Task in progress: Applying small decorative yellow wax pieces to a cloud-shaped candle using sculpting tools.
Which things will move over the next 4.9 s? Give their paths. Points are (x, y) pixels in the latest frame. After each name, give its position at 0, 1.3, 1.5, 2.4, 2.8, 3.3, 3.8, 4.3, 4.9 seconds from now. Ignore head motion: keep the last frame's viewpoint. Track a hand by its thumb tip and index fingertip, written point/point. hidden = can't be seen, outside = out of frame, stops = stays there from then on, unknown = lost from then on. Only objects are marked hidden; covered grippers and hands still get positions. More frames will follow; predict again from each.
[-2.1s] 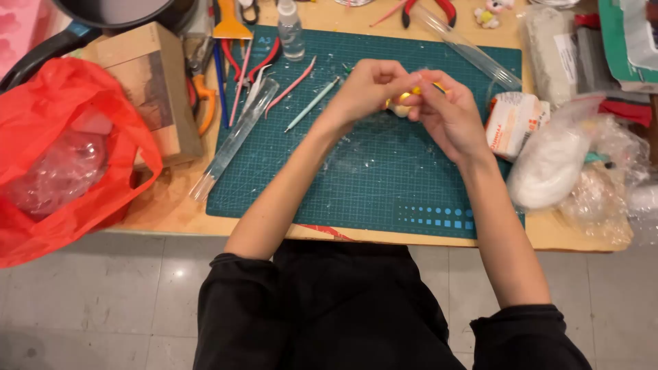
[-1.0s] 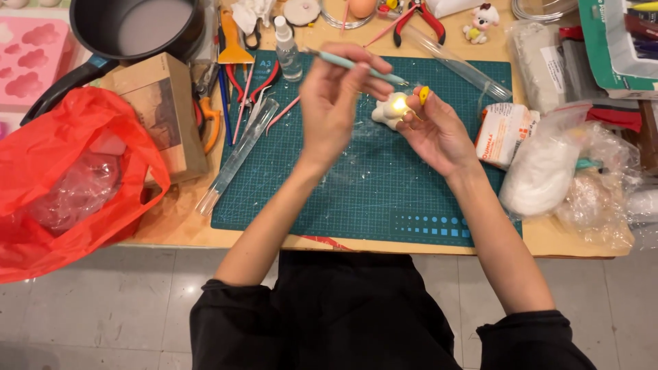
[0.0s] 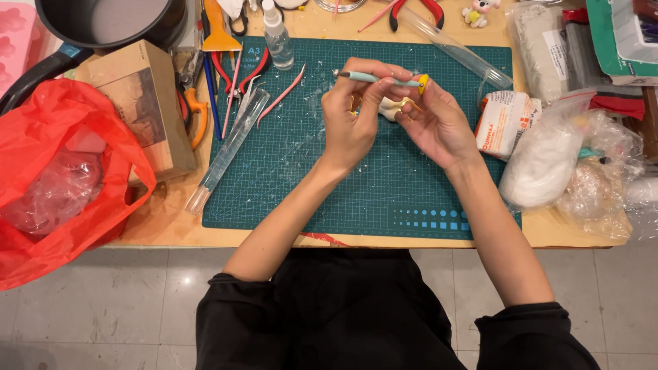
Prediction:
mint green sculpting tool: (378, 79) (399, 113) (396, 107) (387, 88) (393, 93) (396, 104) (387, 95) (312, 79) (301, 100)
small yellow wax piece: (423, 83) (421, 80) (422, 80) (424, 81) (424, 83) (419, 85) (424, 83) (409, 84) (401, 86)
left hand: (386, 78)/(392, 74) (402, 111)/(416, 100) (401, 106)/(413, 94) (391, 88)/(398, 78) (399, 91)/(405, 80) (411, 104)/(406, 87) (395, 95)/(409, 83) (322, 77)/(310, 74) (360, 77)/(364, 72)
right hand: (434, 83)/(415, 80) (427, 88)/(414, 87) (431, 84)/(410, 85) (435, 81)/(419, 82) (434, 84)/(420, 84) (428, 84)/(409, 85) (435, 84)/(417, 85) (416, 85)/(410, 80) (406, 88)/(404, 83)

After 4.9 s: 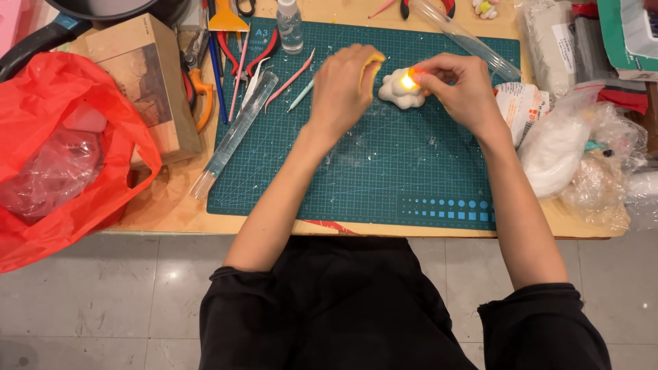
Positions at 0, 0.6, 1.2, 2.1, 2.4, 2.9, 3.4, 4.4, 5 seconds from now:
left hand: (372, 64)/(375, 58) (405, 70)/(405, 66) (408, 72)/(406, 69) (401, 71)/(404, 65) (404, 75)/(404, 72) (406, 77)/(397, 77) (411, 77)/(401, 76) (408, 81)/(410, 73) (409, 80)/(408, 74)

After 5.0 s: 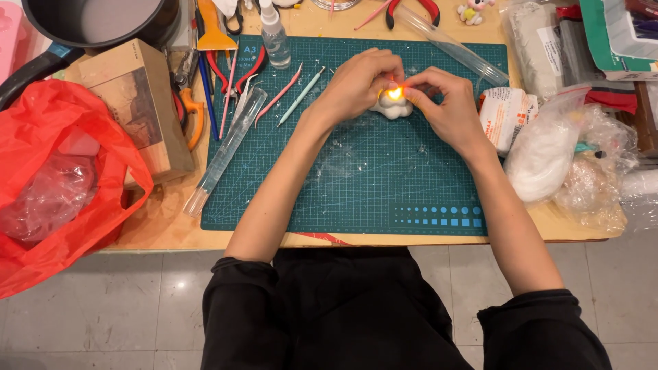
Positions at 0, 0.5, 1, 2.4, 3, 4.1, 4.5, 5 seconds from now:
small yellow wax piece: (398, 89) (400, 87) (397, 87) (397, 67) (397, 74) (400, 101) (403, 95) (375, 91)
white cloud-shaped candle: (393, 103) (393, 103) (393, 103) (387, 79) (390, 84) (380, 93) stops
left hand: (396, 86)/(394, 81) (394, 85)/(390, 79) (391, 85)/(391, 79) (395, 96)/(384, 58) (389, 77)/(386, 70) (388, 101)/(389, 99) (398, 106)/(402, 92) (371, 81)/(375, 91)
right hand: (406, 91)/(405, 85) (406, 91)/(406, 85) (405, 91)/(405, 84) (406, 78)/(401, 59) (405, 75)/(400, 70) (407, 111)/(411, 96) (410, 101)/(410, 95) (376, 100)/(373, 81)

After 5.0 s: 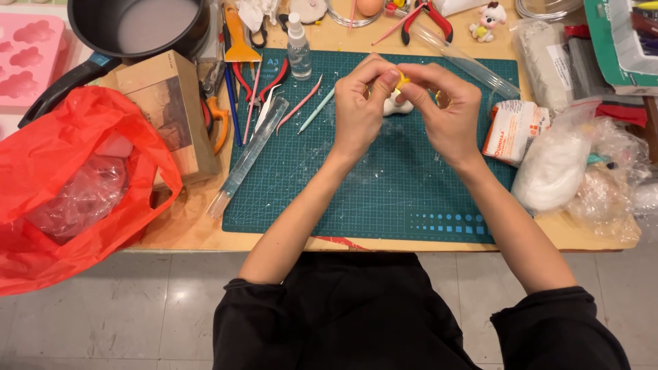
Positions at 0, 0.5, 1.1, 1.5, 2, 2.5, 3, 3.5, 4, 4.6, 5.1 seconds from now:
small yellow wax piece: (401, 79) (419, 79) (404, 72) (406, 83) (409, 81) (417, 88) (419, 71) (414, 85) (459, 49) (454, 60) (420, 87)
left hand: (398, 70)/(400, 80) (415, 70)/(408, 79) (407, 69)/(406, 66) (397, 68)/(405, 72) (408, 85)/(412, 88) (409, 79)/(413, 102) (406, 74)/(411, 69) (410, 78)/(410, 77) (355, 44)/(358, 67) (417, 116)/(422, 115) (419, 93)/(421, 72)
right hand: (402, 86)/(401, 69) (420, 81)/(420, 77) (416, 80)/(395, 81) (409, 91)/(398, 98) (432, 80)/(412, 95) (420, 85)/(422, 87) (417, 86)/(420, 65) (420, 88)/(419, 83) (478, 50)/(461, 38) (463, 53)/(448, 53) (432, 76)/(410, 84)

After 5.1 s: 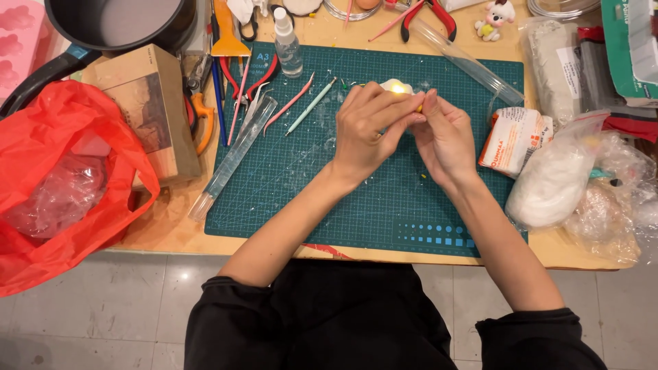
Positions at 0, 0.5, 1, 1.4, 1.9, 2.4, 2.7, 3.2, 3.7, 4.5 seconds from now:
small yellow wax piece: (421, 107) (404, 91) (419, 103) (397, 99) (424, 96) (401, 100) (408, 105) (416, 99) (411, 101) (409, 113)
left hand: (419, 114)/(422, 94) (394, 87)/(398, 88) (415, 111)/(434, 86) (397, 87)/(399, 90) (415, 101)/(430, 82) (403, 92)/(405, 103) (403, 93)/(414, 106) (411, 105)/(422, 88) (404, 94)/(419, 84) (399, 110)/(407, 95)
right hand: (435, 93)/(411, 100) (415, 100)/(387, 100) (429, 98)/(406, 105) (406, 108)/(375, 108) (433, 97)/(406, 99) (423, 102)/(421, 106) (408, 110)/(407, 92) (421, 103)/(406, 101) (429, 99)/(401, 97) (418, 102)/(407, 100)

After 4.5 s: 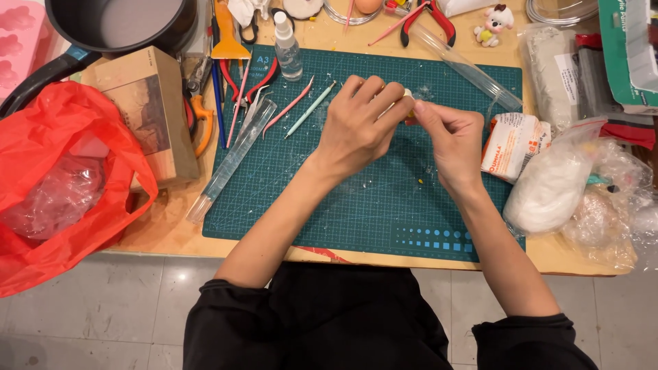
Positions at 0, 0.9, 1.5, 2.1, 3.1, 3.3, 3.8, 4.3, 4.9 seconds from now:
small yellow wax piece: (410, 117) (463, 74) (439, 90) (414, 106) (454, 137) (456, 136) (463, 137) hidden hidden
left hand: (401, 114)/(409, 100) (422, 157)/(437, 136) (415, 111)/(413, 108) (411, 114)/(425, 90) (454, 148)/(443, 133) (444, 141)/(451, 133) (464, 151)/(463, 136) (455, 159)/(487, 129) (539, 173)/(536, 63)
right hand: (420, 106)/(408, 104) (477, 76)/(466, 58) (428, 108)/(408, 111) (433, 98)/(406, 104) (505, 76)/(442, 59) (509, 73)/(455, 52) (514, 74)/(465, 53) (551, 75)/(494, 39) (526, 85)/(489, 37)

